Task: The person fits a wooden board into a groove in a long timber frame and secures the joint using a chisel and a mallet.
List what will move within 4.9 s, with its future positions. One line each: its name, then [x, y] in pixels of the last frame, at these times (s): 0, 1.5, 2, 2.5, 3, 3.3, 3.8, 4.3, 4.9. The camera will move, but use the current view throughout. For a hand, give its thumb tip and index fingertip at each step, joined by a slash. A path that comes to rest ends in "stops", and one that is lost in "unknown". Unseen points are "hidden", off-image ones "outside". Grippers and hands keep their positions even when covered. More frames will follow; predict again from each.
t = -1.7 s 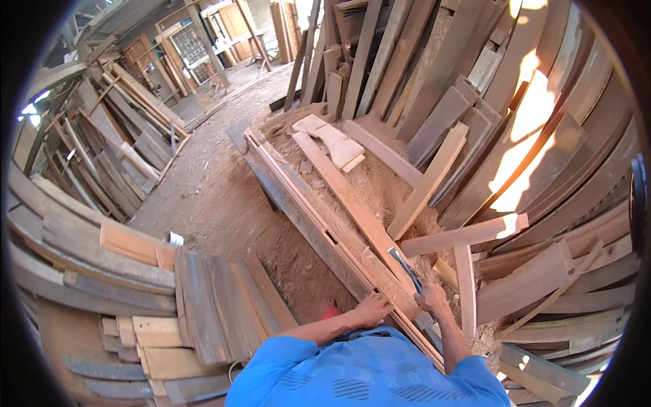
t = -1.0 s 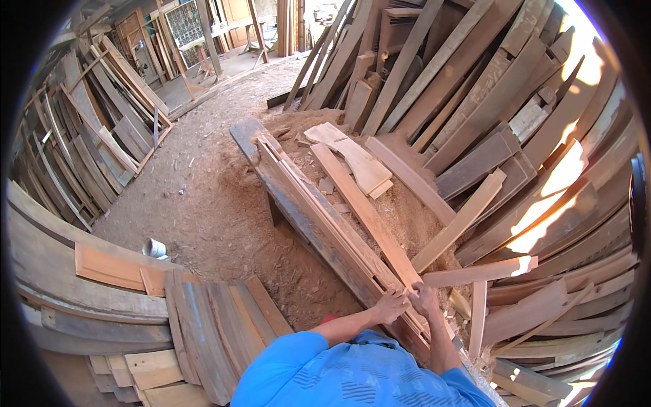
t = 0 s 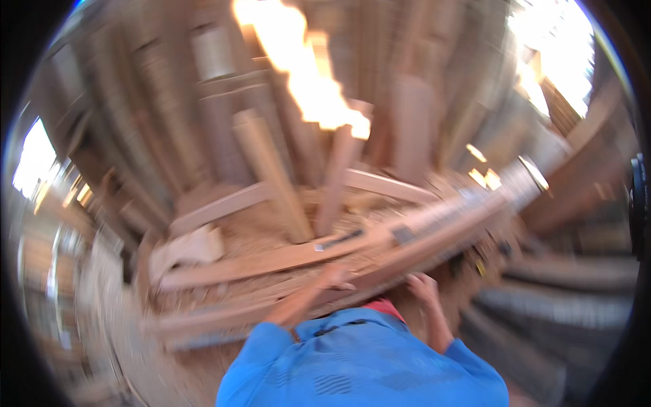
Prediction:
long grooved timber with mortises: [351, 280] [355, 295] [351, 298] [344, 303] [334, 290] [336, 287] [337, 286] [291, 303] [287, 302]
left hand: [351, 293]/[343, 276] [280, 307]/[281, 323] [288, 311]/[292, 327] [286, 315]/[292, 328] [271, 317]/[271, 300] [276, 315]/[277, 302] [291, 316]/[295, 294] [298, 313]/[309, 296] [309, 298]/[301, 274]
right hand: [410, 277]/[409, 278] [445, 239]/[442, 232] [452, 233]/[447, 227] [437, 250]/[434, 248] [424, 259]/[413, 251] [418, 257]/[411, 258] [408, 271]/[412, 249] [395, 270]/[396, 261] [345, 289]/[351, 276]

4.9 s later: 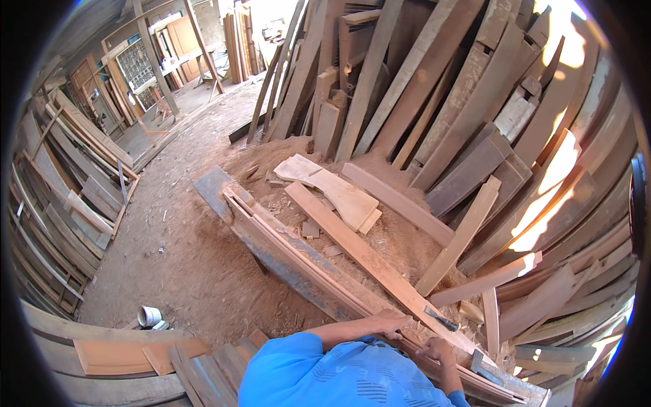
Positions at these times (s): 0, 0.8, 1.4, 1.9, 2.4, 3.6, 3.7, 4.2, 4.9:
long grooved timber with mortises: [378, 322] [428, 353] stops
T-shaped reddish board assembly: [486, 282] [486, 282] [484, 280] [514, 292] [541, 276] [548, 265] [538, 261] [540, 298] [510, 329]
left hand: [397, 337]/[411, 316] [418, 339]/[415, 324] [410, 343]/[409, 327] [429, 330]/[424, 313] [442, 286]/[441, 296] [494, 330]/[486, 311] [496, 333]/[489, 313] [511, 348]/[510, 319] [469, 365]/[473, 345]
right hand: [416, 354]/[426, 350] [505, 314]/[508, 313] [514, 268]/[510, 269] [532, 290]/[530, 286] [602, 277]/[596, 265] [605, 296]/[597, 265] [608, 285]/[598, 252] [592, 352]/[598, 326] [576, 371]/[579, 344]

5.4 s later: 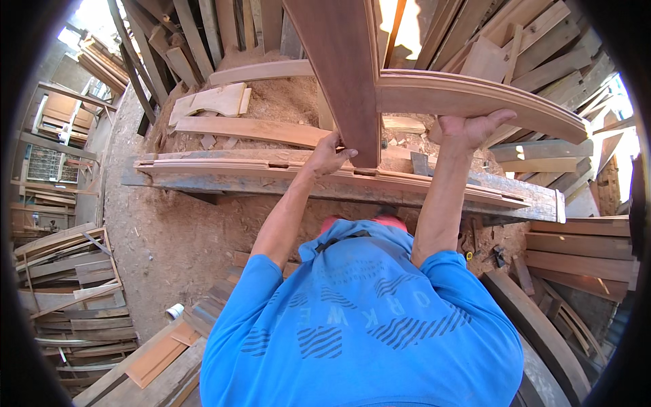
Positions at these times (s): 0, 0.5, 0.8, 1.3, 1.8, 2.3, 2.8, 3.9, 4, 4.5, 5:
long grooved timber with mortises: [336, 173] [336, 173] [336, 173] [336, 173] [336, 173] [336, 173] [336, 173] [334, 177] [335, 175] [328, 178] [321, 176]
T-shaped reddish board assembly: [352, 92] [357, 97] [372, 101] [393, 112] [381, 102] [380, 97] [390, 94] [406, 87] [409, 85] [426, 98] [424, 114]
left hand: [355, 152]/[354, 133] [354, 157]/[355, 139] [359, 160]/[359, 140] [284, 97]/[299, 91] [368, 34]/[363, 21] [396, 55]/[365, 35] [416, 72]/[380, 48] [362, 186]/[357, 174] [363, 185]/[360, 174] [365, 191]/[370, 173] [368, 187]/[371, 174]
right hand: [517, 119]/[494, 85] [510, 122]/[490, 91] [512, 131]/[492, 101] [513, 152]/[496, 122] [509, 146]/[486, 114] [372, 188]/[384, 162] [417, 7]/outside [478, 39]/[494, 31] [489, 49]/[503, 39] [500, 69]/[496, 56] [523, 84]/[525, 69]

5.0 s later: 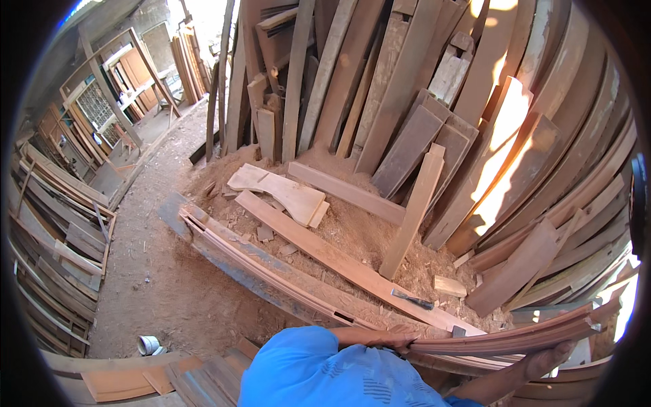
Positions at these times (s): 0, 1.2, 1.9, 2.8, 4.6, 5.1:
long grooved timber with mortises: [371, 330] [401, 336] [411, 329] [399, 333] stops
T-shaped reddish board assembly: [498, 342] [467, 383] [469, 386] [484, 347] hidden [504, 255]
left hand: [408, 350]/[415, 339] [395, 360]/[404, 348] [409, 349]/[420, 340] [395, 358]/[414, 342] [392, 350]/[396, 341] [383, 351]/[390, 336]
right hand: [569, 349]/[577, 317] [460, 401]/[514, 390] [464, 388]/[501, 381] [549, 374]/[564, 351] unknown

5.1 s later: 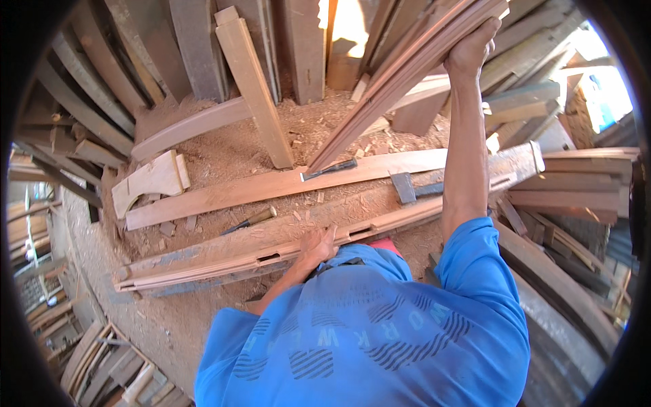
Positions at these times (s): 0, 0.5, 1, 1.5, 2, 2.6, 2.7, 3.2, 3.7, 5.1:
black-handled chisel: [330, 169] [330, 169] [333, 168] [334, 167] [328, 228] [338, 227] [341, 223] [345, 201] [370, 203] [421, 242]
T-shaped reddish board assembly: [392, 86] [362, 86] stops
dark hatchet-like mallet: [417, 190] [417, 190] [421, 188] [423, 185] [419, 254] [383, 373] [375, 383] [321, 382] [329, 389] outside
left hand: [335, 249]/[331, 229] [334, 255]/[331, 235] [336, 183]/[329, 169] [330, 175]/[332, 165] [331, 242]/[337, 223] [335, 237]/[343, 223] [335, 233]/[340, 219] [341, 204]/[339, 188] [371, 219]/[365, 203] [419, 261]/[424, 250]
right hand: [498, 22]/[467, 4] [405, 44]/[401, 44] [430, 198]/[433, 186] [429, 193]/[425, 185] [407, 237]/[409, 241] [379, 344]/[375, 344] [373, 351]/[368, 351] [328, 346]/[326, 343] [328, 355]/[334, 349] [365, 400]/[385, 393]

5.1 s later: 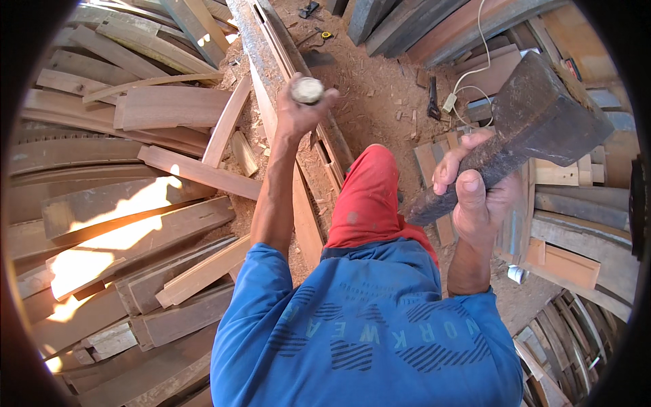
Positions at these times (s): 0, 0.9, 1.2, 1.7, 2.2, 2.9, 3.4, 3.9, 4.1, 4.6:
black-handled chisel: [306, 99] [316, 101] [324, 106] [309, 127] [349, 115] [336, 122] [306, 121] [312, 142] [312, 135] [310, 141]
dark hatchet-like mallet: [503, 151] [514, 142] [491, 114] [456, 53] [408, 62] [366, 102] [495, 81] [354, 104] [419, 32] [354, 60]
left hand: [330, 94]/[319, 89] [340, 91]/[328, 94] [346, 96]/[336, 97] [332, 114]/[322, 118] [361, 117]/[355, 110] [355, 117]/[345, 114] [324, 108]/[319, 108] [328, 127]/[326, 121] [331, 126]/[330, 121] [327, 131]/[326, 125]
right hand: [465, 176]/[468, 134] [488, 164]/[483, 129] [440, 119]/[445, 102] [401, 60]/[408, 49] [388, 95]/[398, 87] [364, 132]/[371, 119] [425, 100]/[438, 101] [359, 133]/[369, 117] [346, 67]/[362, 41] [330, 98]/[338, 66]

